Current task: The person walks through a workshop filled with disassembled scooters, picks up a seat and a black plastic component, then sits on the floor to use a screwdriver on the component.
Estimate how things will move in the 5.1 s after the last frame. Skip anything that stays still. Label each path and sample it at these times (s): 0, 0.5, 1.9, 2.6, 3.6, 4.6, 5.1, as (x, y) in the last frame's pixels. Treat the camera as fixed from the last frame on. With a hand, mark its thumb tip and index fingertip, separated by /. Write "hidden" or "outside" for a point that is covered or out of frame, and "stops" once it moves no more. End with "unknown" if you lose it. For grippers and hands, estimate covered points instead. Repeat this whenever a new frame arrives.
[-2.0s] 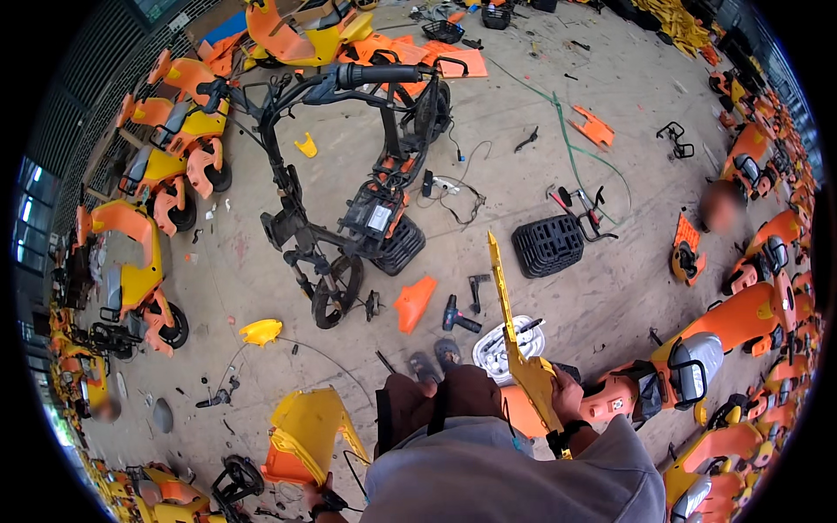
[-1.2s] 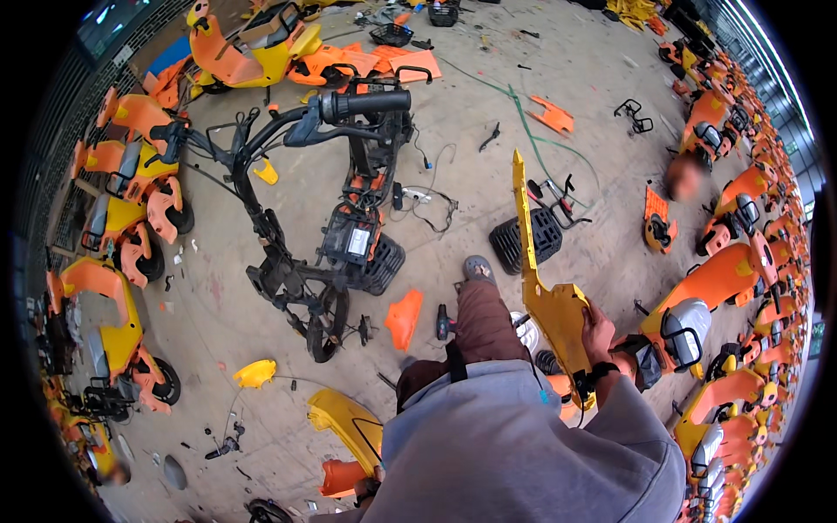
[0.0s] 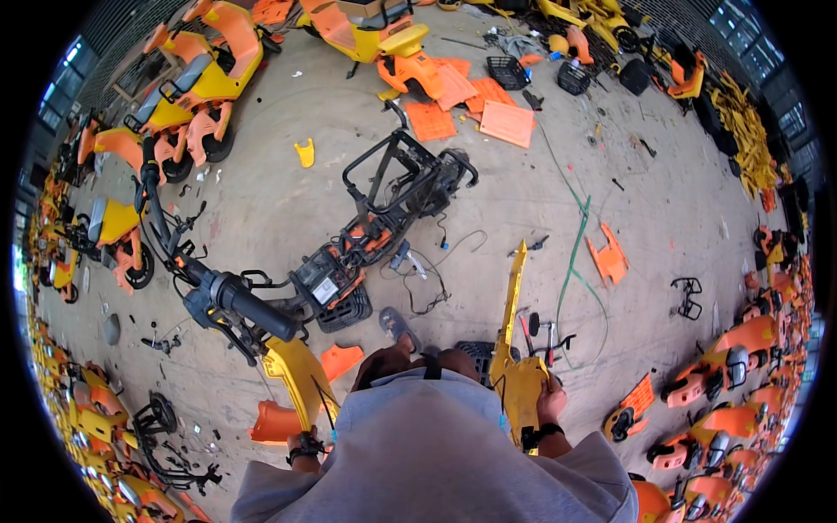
long flat yellow side panel: (514, 366) (528, 292) (550, 194) (561, 207) (547, 217) (572, 213) (592, 162)
curved yellow and orange fairing: (296, 386) (322, 395) (389, 426) (376, 424) (402, 407) (394, 404) (376, 339)
left hand: (312, 429)/(305, 431) (320, 427)/(324, 424) (431, 453)/(435, 444) (421, 449)/(419, 452) (442, 431)/(439, 441) (439, 436)/(430, 443) (396, 396)/(405, 393)
right hand: (545, 382)/(550, 372) (578, 291)/(583, 283) (571, 200)/(569, 199) (573, 201)/(572, 200) (577, 203)/(577, 198) (596, 213)/(596, 214) (533, 209)/(531, 213)

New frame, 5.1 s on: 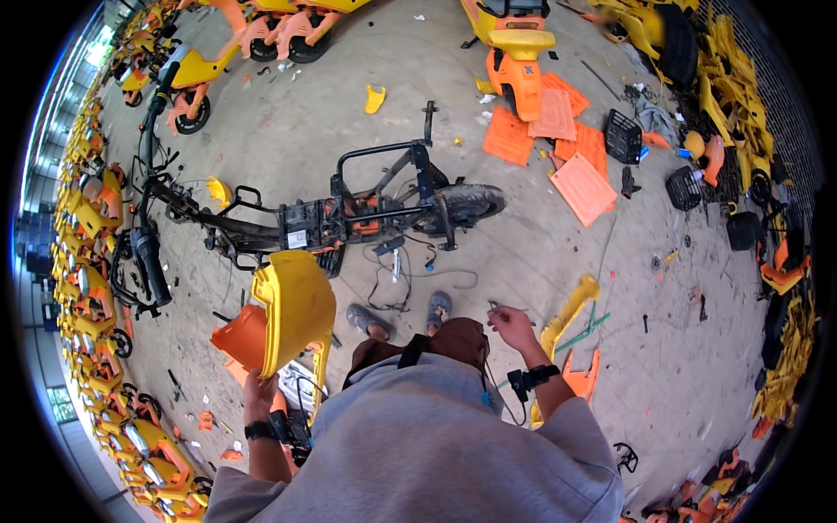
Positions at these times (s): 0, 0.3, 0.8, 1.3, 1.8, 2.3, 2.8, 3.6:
curved yellow and orange fairing: (285, 314) (295, 298) (324, 276) (350, 232) (577, 197) (604, 362) (572, 354) (527, 378)
left hand: (256, 368)/(267, 370) (259, 346)/(266, 345) (289, 319)/(286, 321) (292, 319)/(278, 302) (318, 331)/(316, 318) (310, 376)/(312, 372) (305, 351)/(310, 350) (365, 453)/(371, 453)
right hand: (490, 316)/(489, 315) (393, 308)/(396, 283) (333, 294)/(361, 267) (393, 283)/(385, 261) (584, 332)/(582, 311) (625, 376)/(620, 371) (638, 377)/(633, 373) (476, 211)/(486, 210)

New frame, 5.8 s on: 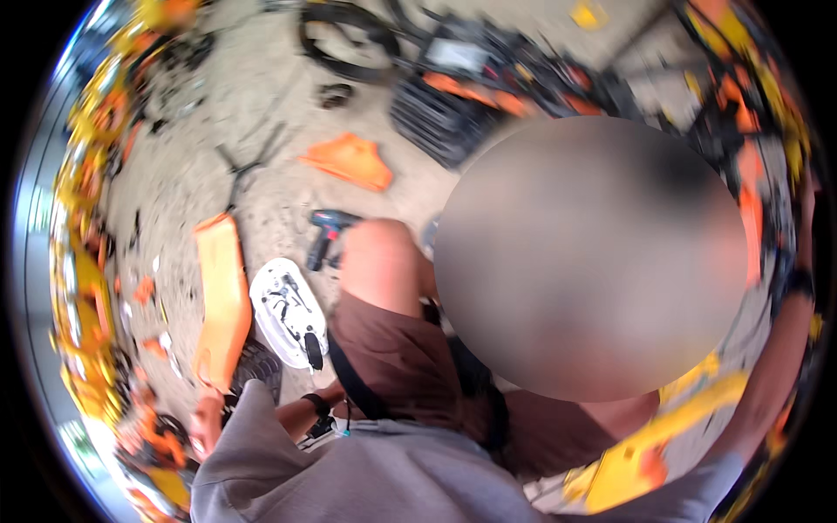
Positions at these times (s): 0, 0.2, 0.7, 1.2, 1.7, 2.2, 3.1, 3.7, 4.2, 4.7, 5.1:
small metal wrench: hidden hidden (299, 291) (272, 274) (550, 238) (350, 119) (236, 448) (123, 309) (96, 243) (113, 188) (122, 93)
left hand: (365, 378)/(366, 370) (347, 341)/(346, 337) (307, 298)/(305, 301) (277, 278)/(278, 272) (544, 258)/(550, 262) (350, 140)/(353, 151) (241, 459)/(250, 460) (112, 334)/(120, 341) (96, 239)/(100, 251) (115, 186)/(115, 195) (123, 91)/(120, 101)
right hand: (802, 181)/(802, 186) (798, 192)/(802, 191) (681, 294)/(682, 281) (577, 290)/(567, 274) (546, 275)/(518, 282) (586, 235)/(577, 232) (366, 8)/(368, 14) (303, 59)/(300, 67) (210, 43)/(214, 47) (245, 43)/(255, 42) (216, 18)/(224, 17)

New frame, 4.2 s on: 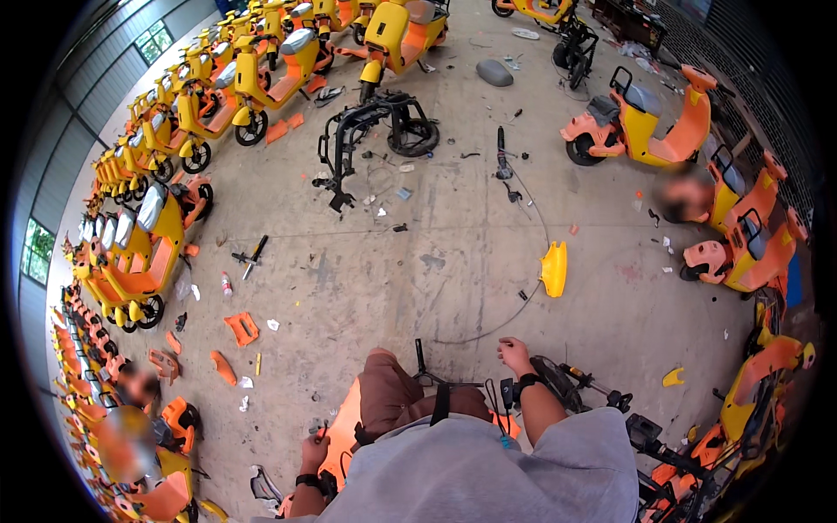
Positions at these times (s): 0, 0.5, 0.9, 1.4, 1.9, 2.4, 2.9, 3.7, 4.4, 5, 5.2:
small metal wrench: (320, 433) (298, 309) (345, 195) (379, 174) (417, 113) (418, 84) hidden hidden hidden (550, 55) (572, 56)
gray scooter seat cushion: (494, 72) (494, 72) (494, 72) (494, 72) (494, 72) (494, 72) (494, 72) (494, 72) (491, 76) (501, 63) (498, 50)
left hand: (327, 437)/(325, 441) (305, 314)/(304, 327) (349, 196)/(341, 209) (384, 176)/(382, 186) (423, 113)/(420, 120) (424, 84)/(422, 88) (436, 65)/(439, 68) (496, 53)/(503, 56) (519, 61)/(526, 63) (547, 54)/(551, 56) (569, 55)/(571, 55)
right hand: (502, 343)/(499, 339) (518, 355)/(523, 359) (503, 263)/(506, 261) (541, 180)/(540, 182) (552, 129)/(551, 133) (526, 88)/(525, 92) (529, 61)/(528, 65) (514, 42)/(516, 46) (478, 66)/(480, 67) (507, 56)/(505, 57) (501, 48)/(499, 48)

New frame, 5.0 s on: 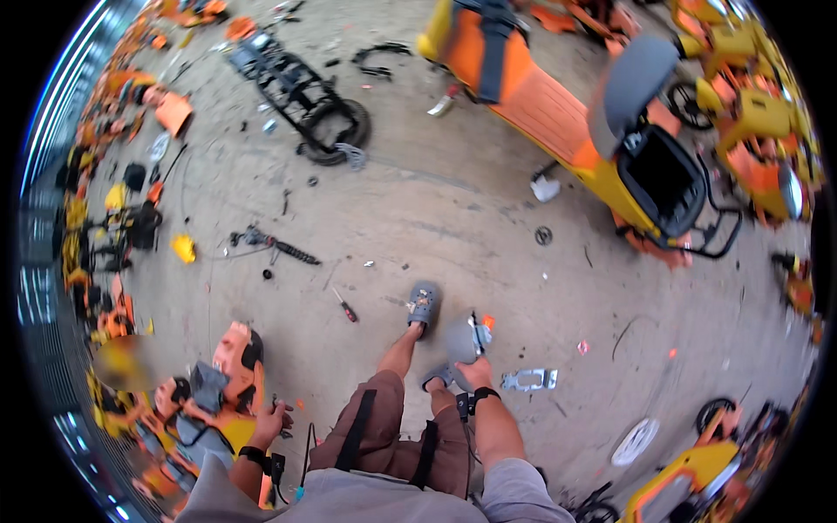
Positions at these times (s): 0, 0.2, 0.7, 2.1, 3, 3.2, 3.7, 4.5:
small metal wrench: (273, 404) (280, 450) (290, 419) (172, 254) (144, 229) (140, 216) (127, 207) (117, 202)
gray scooter seat cushion: (464, 343) (494, 352) (495, 310) hidden (185, 111) (179, 111) (158, 103) (144, 124)
left hand: (280, 402)/(290, 413) (284, 448)/(295, 456) (291, 419)/(302, 425) (171, 253)/(177, 252) (144, 225)/(148, 222) (139, 214)/(143, 212) (126, 204)/(130, 202) (116, 199)/(120, 197)
right hand: (459, 364)/(479, 362) (488, 363)/(507, 361) (509, 301)/(537, 296) (237, 110)/(251, 104) (180, 106)/(190, 99) (175, 103)/(184, 99) (153, 103)/(162, 97) (138, 120)/(145, 113)

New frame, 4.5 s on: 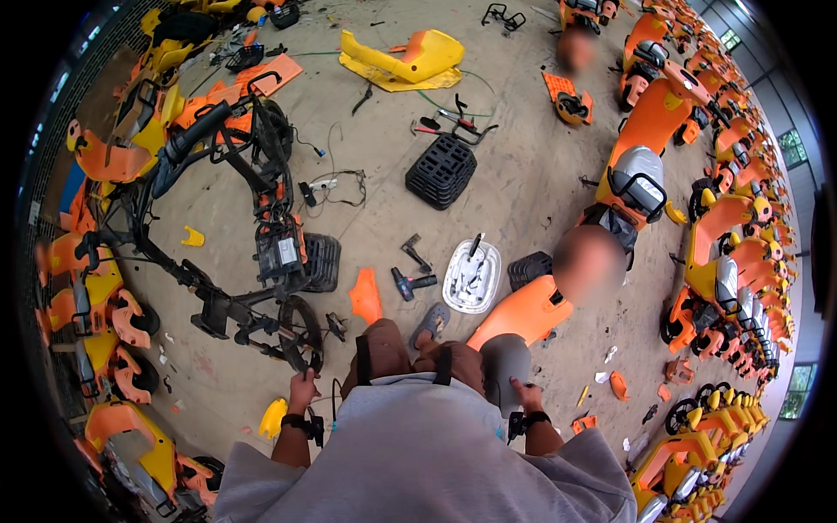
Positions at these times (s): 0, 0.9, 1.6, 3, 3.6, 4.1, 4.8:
small metal wrench: (306, 371) (300, 260) (335, 169) hidden hidden (387, 174) (368, 231)
gray scooter seat cushion: (505, 369) (472, 222) (421, 137) (456, 179) (445, 180) (442, 172) (442, 172)
left hand: (311, 372)/(318, 381) (305, 254)/(310, 268) (341, 170)/(349, 175) (411, 156)/(407, 158) (415, 152)/(410, 157) (393, 170)/(398, 180) (367, 224)/(377, 229)
right hand: (512, 382)/(519, 389) (472, 220)/(492, 217) (452, 49)/(451, 58) (505, 174)/(498, 180) (494, 179)/(495, 184) (560, 90)/(560, 92) (444, 93)/(440, 96)

